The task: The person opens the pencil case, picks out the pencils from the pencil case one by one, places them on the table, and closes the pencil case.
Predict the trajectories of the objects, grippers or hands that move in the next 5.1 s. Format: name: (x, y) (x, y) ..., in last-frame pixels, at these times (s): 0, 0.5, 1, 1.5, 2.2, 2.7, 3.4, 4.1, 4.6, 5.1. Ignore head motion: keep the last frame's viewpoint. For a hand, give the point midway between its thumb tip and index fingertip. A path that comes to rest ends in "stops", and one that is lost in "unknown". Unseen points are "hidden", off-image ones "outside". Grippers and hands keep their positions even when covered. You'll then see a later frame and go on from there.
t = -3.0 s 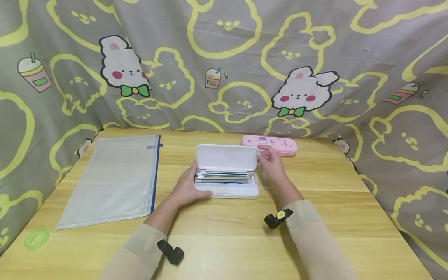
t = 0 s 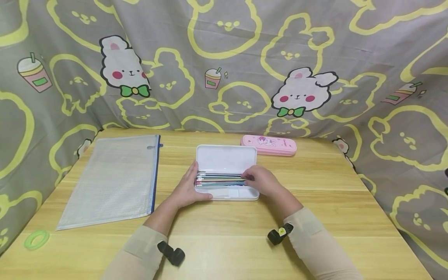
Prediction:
yellow pencil: (224, 180) (224, 180) (226, 179) (238, 173) (290, 173) (303, 177) stops
right hand: (244, 181) (245, 182) (245, 180) (257, 179) (309, 179) (322, 183) (322, 181) (285, 174) (253, 181) (247, 185)

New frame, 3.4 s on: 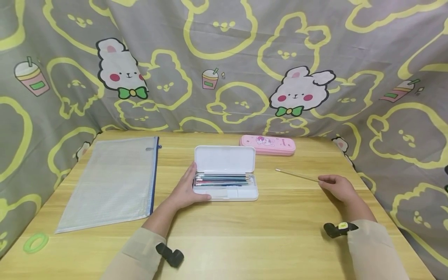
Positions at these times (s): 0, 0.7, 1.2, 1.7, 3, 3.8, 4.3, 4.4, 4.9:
teal pencil: hidden hidden hidden (223, 180) (245, 173) (300, 178) stops
right hand: (321, 180) (284, 174) (252, 181) (246, 185) (268, 179) (321, 186) stops

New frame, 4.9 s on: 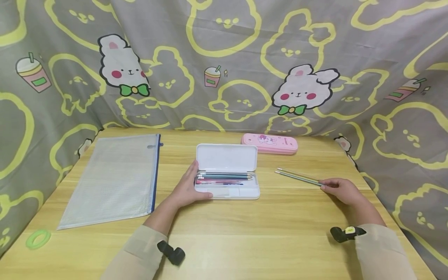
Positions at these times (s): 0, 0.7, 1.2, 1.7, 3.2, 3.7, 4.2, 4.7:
teal pencil: hidden (226, 177) (226, 177) (226, 177) (225, 176) (246, 172) (284, 175) (301, 182)
right hand: (322, 186) (310, 180) (271, 176) (245, 178) (244, 180) (265, 177) (300, 182) (322, 191)

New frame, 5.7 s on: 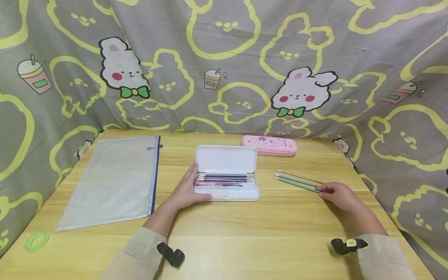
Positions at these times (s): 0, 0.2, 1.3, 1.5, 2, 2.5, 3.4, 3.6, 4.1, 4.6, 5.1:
dark navy pencil: hidden hidden hidden hidden (225, 178) (225, 178) (226, 178) (230, 177) (266, 175) (294, 184) (299, 188)
right hand: (320, 194) (320, 194) (254, 179) (247, 180) (244, 180) (243, 183) (244, 182) (250, 180) (285, 181) (313, 192) (320, 195)

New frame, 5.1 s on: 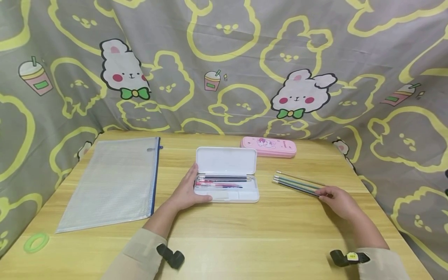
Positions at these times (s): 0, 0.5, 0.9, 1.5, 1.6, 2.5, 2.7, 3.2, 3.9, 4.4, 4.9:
dark blue pencil: hidden hidden hidden hidden hidden (225, 179) (225, 179) (225, 180) (225, 181) (226, 179) (242, 177)
right hand: (320, 197) (320, 199) (313, 195) (274, 184) (267, 183) (243, 182) (242, 182) (242, 183) (242, 183) (242, 183) (260, 182)

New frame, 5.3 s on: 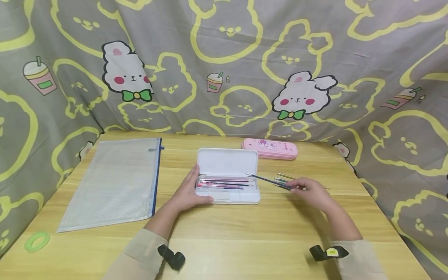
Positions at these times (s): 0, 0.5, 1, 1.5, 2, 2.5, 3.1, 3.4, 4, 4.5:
dark blue pencil: (274, 183) (300, 193) (301, 197) stops
right hand: (291, 188) (316, 201) (319, 205) (318, 205) (291, 189) (251, 183) (243, 185) (243, 186) (243, 185) (254, 183)

